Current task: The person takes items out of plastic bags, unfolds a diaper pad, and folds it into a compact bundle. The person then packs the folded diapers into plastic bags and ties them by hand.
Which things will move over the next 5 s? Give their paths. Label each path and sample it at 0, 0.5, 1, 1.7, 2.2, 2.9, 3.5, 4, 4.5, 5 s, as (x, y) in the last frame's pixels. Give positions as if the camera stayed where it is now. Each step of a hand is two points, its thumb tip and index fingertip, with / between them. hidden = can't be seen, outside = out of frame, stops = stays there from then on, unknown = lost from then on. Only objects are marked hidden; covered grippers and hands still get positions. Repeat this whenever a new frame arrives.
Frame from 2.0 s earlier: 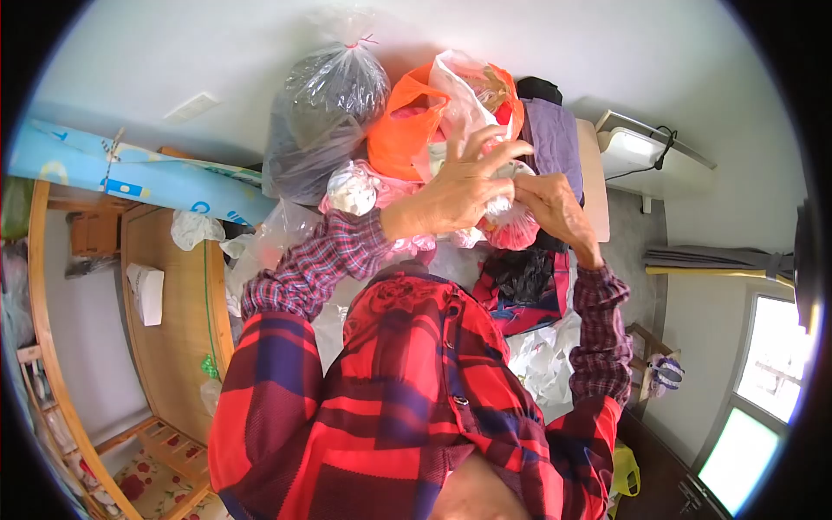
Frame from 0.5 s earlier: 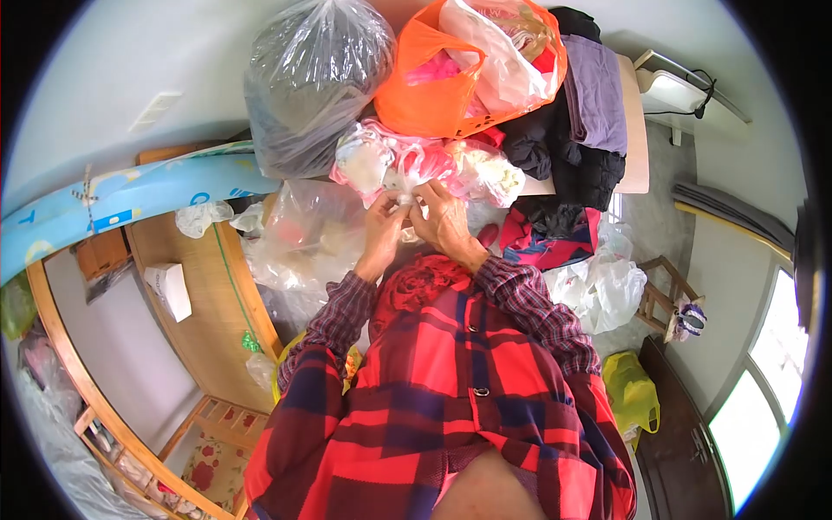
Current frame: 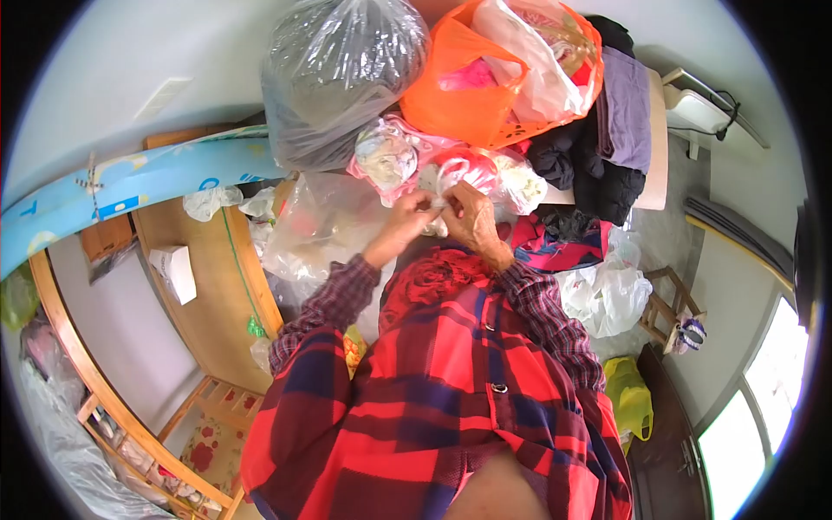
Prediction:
clear plastic bag of red and cream cloths: (460, 172) (455, 173) (449, 169) (559, 196) (501, 33) (467, 74) (496, 80) stops
orange plastic bag: (487, 78) (487, 78) (487, 78) (498, 67) (487, 76) (512, 66) (509, 76) (513, 76) (508, 80) (514, 85)
left hand: (440, 210)/(441, 207) (436, 196)/(430, 193) (438, 205)/(442, 204) (509, 92)/(495, 72) (408, 92)/(420, 62) (440, 81)/(445, 56) (449, 84)/(451, 67) (466, 99)/(462, 79) (464, 111)/(459, 93) (458, 93)/(456, 87)
right hand: (449, 207)/(448, 199) (446, 202)/(448, 197) (449, 204)/(444, 188) (583, 213)/(588, 209) (511, 76)/(518, 69) (428, 78)/(433, 79) (592, 61)/(604, 50) (585, 34)/(591, 32) (552, 36)/(548, 39) (507, 71)/(511, 70)

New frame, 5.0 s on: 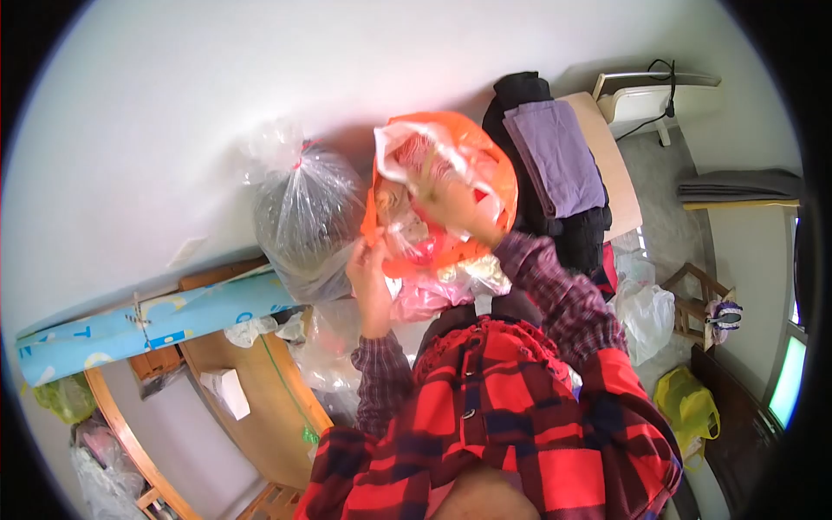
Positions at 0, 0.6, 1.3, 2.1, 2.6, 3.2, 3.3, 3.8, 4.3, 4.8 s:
clear plastic bag of red and cream cloths: (406, 227) (406, 227) (412, 215) (403, 168) stops
orange plastic bag: (442, 195) (435, 197) (440, 193) (437, 191) (437, 191) (432, 186) (437, 184) (426, 189) stops
small clear bag of cream cloths: (474, 273) (474, 273) (472, 269) (470, 265) (478, 282) (418, 217) (446, 221) (451, 207) (436, 221) (436, 221)
clear bag of folded white diapers: (369, 280) (369, 280) (369, 280) (369, 280) (369, 280) (369, 280) (369, 280) (352, 281) (374, 275) (395, 307)
left hand: (378, 240)/(380, 233) (368, 256)/(370, 255) (381, 257)/(381, 255) (372, 259)/(360, 247) (400, 320)/(396, 311) (362, 221)/(371, 224) (374, 221)/(383, 222) (386, 279)/(365, 269) (386, 278)/(375, 278) (409, 319)/(399, 286)
right hand: (420, 196)/(426, 191) (495, 144)/(497, 134) (407, 212)/(431, 196) (485, 275)/(484, 250) (478, 281)/(477, 266) (429, 227)/(427, 202) (430, 242)/(410, 228) (425, 232)/(406, 216) (509, 281)/(505, 275) (421, 346)/(420, 283)

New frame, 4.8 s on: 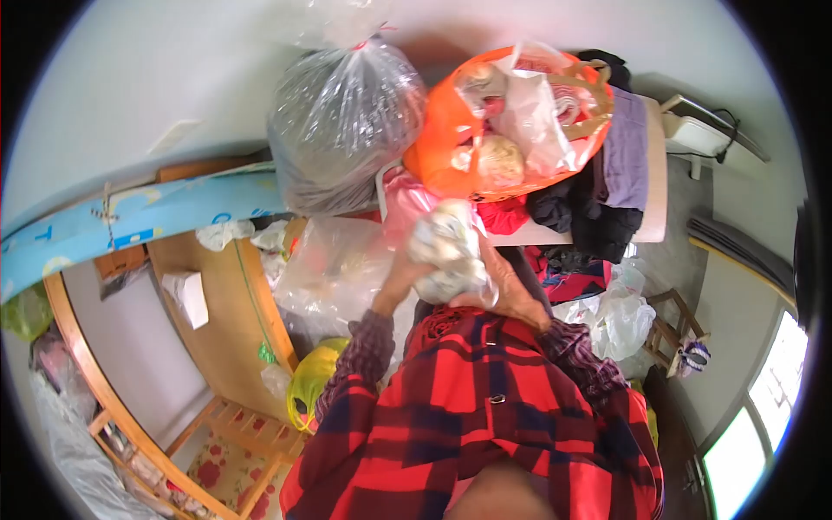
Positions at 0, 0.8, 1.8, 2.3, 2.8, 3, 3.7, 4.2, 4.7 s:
orange plastic bag: (501, 123) (501, 123) (510, 127) (513, 127) (523, 156) (528, 165) (529, 170) (639, 299) (612, 338)
clear bag of folded white diapers: (450, 251) (590, 222) (549, 141) (699, 292) (699, 292) (699, 292) (678, 331) hidden hidden
left hand: (444, 264)/(436, 222) (436, 255)/(428, 241) (505, 178)/(512, 148) (501, 155)/(502, 137) (519, 164)/(518, 166) (526, 158)/(532, 153) (456, 129)/(464, 138) (592, 399)/(571, 381) (606, 351)/(588, 347)
right hand: (455, 299)/(475, 228) (584, 230)/(604, 201) (502, 151)/(514, 139) (623, 97)/(623, 98) (525, 154)/(527, 157) (529, 178)/(531, 180) (608, 168)/(586, 178) (677, 378)/(669, 369) (622, 358)/(611, 351)

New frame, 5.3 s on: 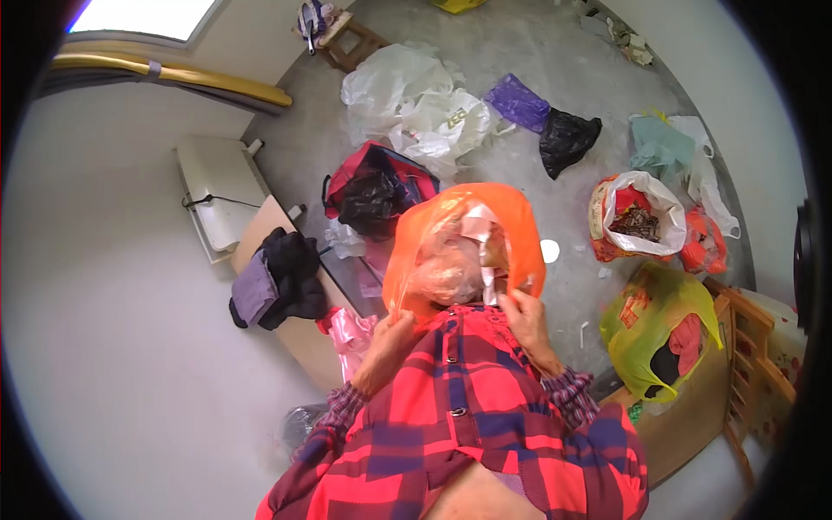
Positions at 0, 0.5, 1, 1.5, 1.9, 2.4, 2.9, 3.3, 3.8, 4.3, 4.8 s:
orange plastic bag: (464, 253) (479, 243) (474, 221) (495, 217) (517, 213) (527, 214) (513, 203) (512, 192) (494, 197) (486, 187) (486, 187)
clear bag of folded white diapers: (445, 270) (455, 229) (452, 175) (531, 200) (575, 246) hidden hidden hidden hidden hidden hidden
left hand: (413, 314)/(414, 325) (389, 266)/(391, 288) (380, 221)/(374, 236) (406, 206)/(395, 221) (448, 237)/(447, 223) (498, 212)/(482, 219) (454, 203)/(451, 192) (454, 170)/(458, 174) (453, 214)/(457, 210) (474, 182)/(476, 175) (528, 294)/(525, 290)
right hand: (503, 296)/(516, 312) (537, 330)/(537, 346) (520, 292)/(514, 303) (520, 289)/(518, 302) (535, 260)/(532, 270) (528, 199)/(523, 210) (532, 194)/(527, 203) (531, 192)/(527, 200) (518, 282)/(515, 281) (529, 364)/(529, 364) (521, 405)/(525, 413)

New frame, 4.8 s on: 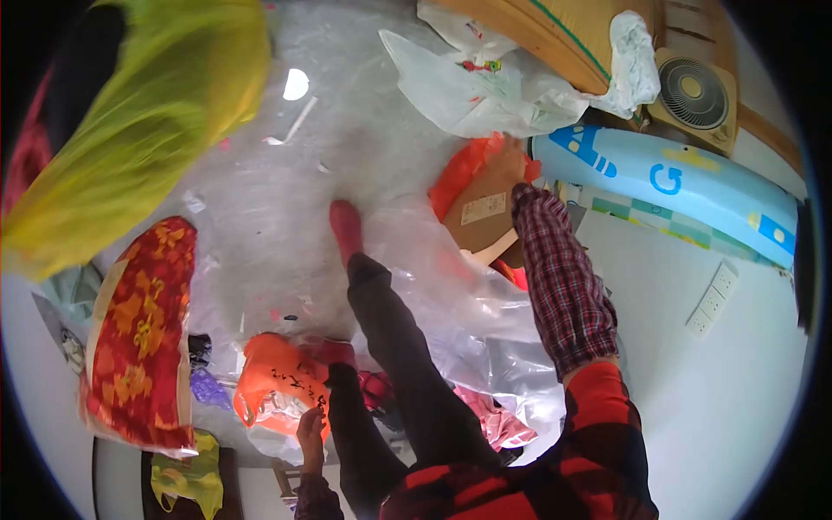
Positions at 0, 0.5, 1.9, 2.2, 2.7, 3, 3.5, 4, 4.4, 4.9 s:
white plastic bag with colorful print: (478, 91) (484, 104) (267, 308) (253, 381) (311, 420) (298, 306) stops
white tote bag with red and blue logo: (465, 32) (465, 32) (465, 32) (465, 32) (419, 39) (355, 85) (304, 244) (188, 318) (23, 347) (37, 288)
left hand: (319, 418)/(317, 410) (303, 385)/(307, 382) (281, 461)/(263, 442) (292, 502)/(285, 489) (364, 505)/(357, 502) (338, 487)/(315, 486) (272, 330)/(259, 322) (208, 443)/(205, 422) (70, 453)/(54, 429) (178, 375)/(187, 359)
right hand: (496, 152)/(506, 129) (515, 131)/(520, 112) (388, 236)/(395, 237) (436, 132)/(473, 118) (451, 44)/(461, 41) (415, 109)/(414, 102) (379, 244)/(372, 229) (200, 315)/(201, 295) (122, 447)/(95, 425) (536, 131)/(533, 124)

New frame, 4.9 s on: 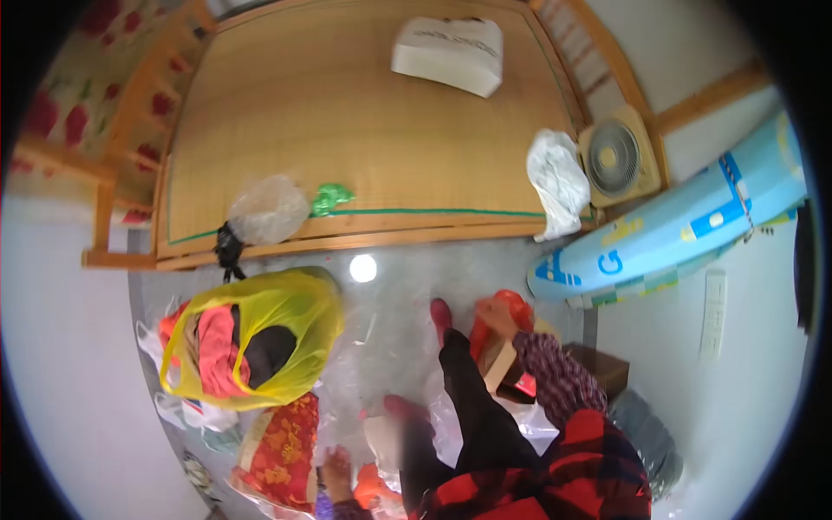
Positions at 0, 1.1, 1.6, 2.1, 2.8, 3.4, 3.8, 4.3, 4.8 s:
white patterned diaper pad: (558, 179) (556, 180) (520, 180) (424, 240) (382, 372) (425, 442) (394, 487) outside outside
small crumpled white cloth: hidden hidden (556, 204) (556, 204) (550, 200) (392, 211) (170, 255) (121, 479) hidden
left hand: (323, 450)/(328, 444) (411, 343)/(408, 344) (437, 266)/(430, 263) (386, 275)/(381, 268) (390, 459)/(395, 452) (456, 491)/(444, 483) outside/(406, 510) outside outside
right hand: (479, 309)/(479, 305) (578, 201)/(591, 189) (505, 197)/(501, 192) (415, 270)/(418, 263) (537, 222)/(561, 207) (403, 227)/(402, 218) (207, 229)/(217, 199) outside outside

